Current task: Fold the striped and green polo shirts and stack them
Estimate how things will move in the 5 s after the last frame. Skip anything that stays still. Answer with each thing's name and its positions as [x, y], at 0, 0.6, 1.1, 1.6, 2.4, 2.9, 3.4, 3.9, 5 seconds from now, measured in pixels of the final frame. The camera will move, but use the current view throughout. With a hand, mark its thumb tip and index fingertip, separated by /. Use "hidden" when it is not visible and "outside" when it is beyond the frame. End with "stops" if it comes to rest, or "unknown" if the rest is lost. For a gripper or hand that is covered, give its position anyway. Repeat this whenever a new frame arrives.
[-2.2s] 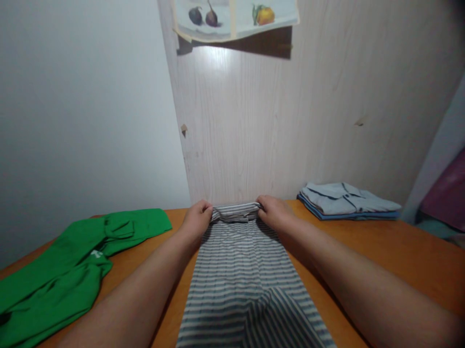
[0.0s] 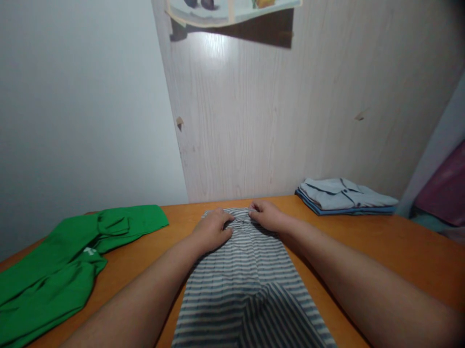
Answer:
left hand: [231, 230]/[235, 224] [227, 222]/[229, 223] [223, 230]/[229, 222] [220, 225]/[226, 215] [217, 215]/[212, 221] [203, 215]/[200, 221] [203, 212]/[201, 218] [222, 222]/[227, 218] [244, 244]/[238, 252]
right hand: [251, 213]/[251, 215] [252, 213]/[250, 214] [239, 227]/[237, 220] [242, 213]/[240, 213] [262, 202]/[263, 206] [264, 214]/[267, 216] [263, 206]/[265, 210] [255, 210]/[255, 210] [251, 221]/[253, 224]

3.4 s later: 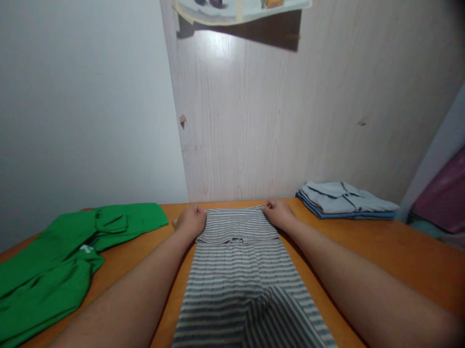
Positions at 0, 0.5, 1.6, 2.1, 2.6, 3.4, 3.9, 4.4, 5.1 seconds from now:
grey and white striped polo shirt: [240, 284] [240, 284] [240, 284] [240, 284] [239, 285] [239, 284] [240, 280] [246, 311] outside
left hand: [204, 212]/[202, 218] [223, 223]/[228, 219] [246, 245]/[239, 254] [232, 230]/[229, 235] [214, 218]/[212, 207] [210, 215]/[206, 217] [209, 212]/[207, 205] [195, 219]/[195, 216] outside/[190, 344]
right hand: [264, 207]/[266, 212] [256, 211]/[256, 211] [252, 223]/[254, 225] [251, 226]/[253, 230] [260, 214]/[255, 200] [261, 215]/[261, 215] [263, 207]/[259, 202] [281, 211]/[277, 211] [320, 313]/[302, 309]

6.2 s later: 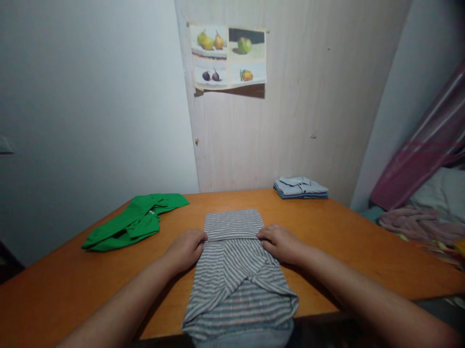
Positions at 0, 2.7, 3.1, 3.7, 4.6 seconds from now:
grey and white striped polo shirt: [237, 274] [236, 229] stops
left hand: [200, 245]/[207, 243] [207, 221]/[206, 214] [228, 222]/[226, 218] [228, 231]/[220, 221] [226, 231]/[218, 221]
right hand: [265, 243]/[257, 241] [252, 211]/[253, 203] [257, 203]/[257, 199] [268, 219]/[267, 216] [265, 230]/[261, 223]

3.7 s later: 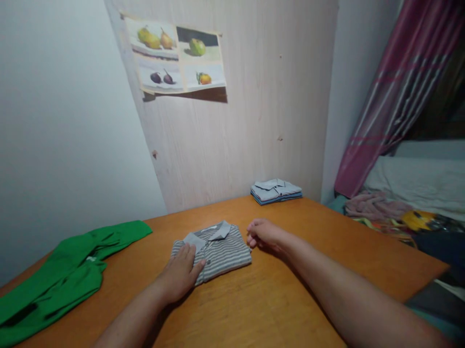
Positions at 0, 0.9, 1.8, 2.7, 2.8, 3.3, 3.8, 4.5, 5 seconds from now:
grey and white striped polo shirt: [213, 253] [213, 253] [209, 257] [216, 286] [216, 286] [218, 285] [218, 284] [217, 280] [219, 279]
left hand: [204, 262]/[194, 249] [201, 262]/[192, 249] [187, 291]/[191, 275] [169, 259]/[164, 268] [161, 256]/[154, 267] [180, 270]/[178, 272] [179, 272]/[176, 273] [183, 253]/[182, 248] [179, 262]/[177, 260]
right hand: [249, 236]/[248, 231] [247, 251]/[242, 243] [232, 275]/[225, 267] [231, 259]/[230, 264] [235, 269]/[233, 274] [248, 230]/[249, 233] [245, 245]/[244, 245] [234, 237]/[232, 232] [237, 238]/[234, 230]

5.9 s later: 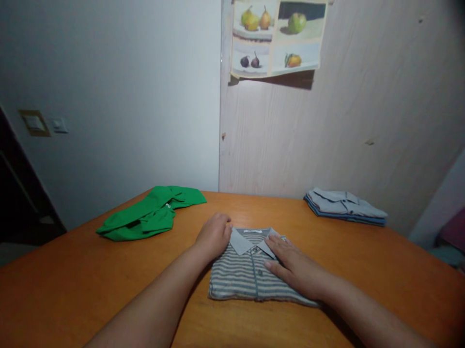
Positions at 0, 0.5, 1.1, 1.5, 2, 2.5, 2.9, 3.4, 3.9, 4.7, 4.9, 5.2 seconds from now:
grey and white striped polo shirt: [258, 267] [255, 265] [255, 265] [255, 266] [251, 262] [250, 263] [255, 271] [259, 265] [255, 265] [257, 260] [253, 255] [250, 253]
left hand: [231, 227]/[231, 224] [251, 252]/[249, 235] [245, 253]/[248, 235] [245, 253]/[249, 236] [247, 259]/[250, 237] [243, 256]/[249, 237] [243, 255]/[249, 238] [250, 241]/[250, 234] [271, 276]/[266, 246] [278, 244]/[274, 237] [284, 237]/[284, 235] [278, 234]/[278, 238]
right hand: [266, 265]/[264, 241] [267, 276]/[258, 247] [240, 293]/[233, 284] [227, 303]/[220, 306] [217, 301]/[220, 293] [226, 297]/[218, 301] [206, 340]/[200, 300] [242, 304]/[230, 286] unknown

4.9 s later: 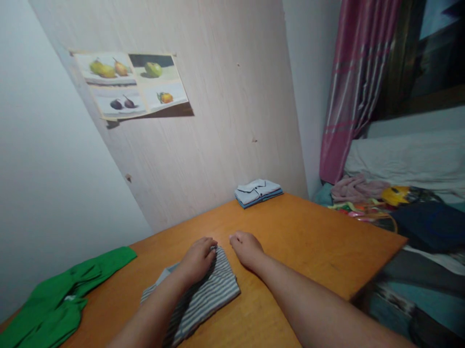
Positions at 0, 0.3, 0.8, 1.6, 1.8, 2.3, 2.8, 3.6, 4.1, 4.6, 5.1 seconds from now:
grey and white striped polo shirt: [191, 290] [189, 289] [187, 288] [190, 290] [189, 292] [190, 292] [192, 290] [191, 293] [191, 294] [192, 301] [192, 301]
left hand: [215, 251]/[218, 248] [213, 251]/[214, 254] [213, 249]/[212, 250] [222, 257]/[221, 252] [230, 267]/[224, 252] [224, 281]/[239, 271] [225, 280]/[239, 280] unknown
right hand: [231, 237]/[232, 247] [231, 237]/[232, 247] [231, 238]/[232, 247] [230, 239]/[232, 248] [231, 239]/[232, 248] [231, 239]/[232, 249] [231, 239]/[232, 248] [231, 240]/[232, 248] [232, 238]/[231, 246] [228, 236]/[231, 247] [207, 289]/[213, 262]

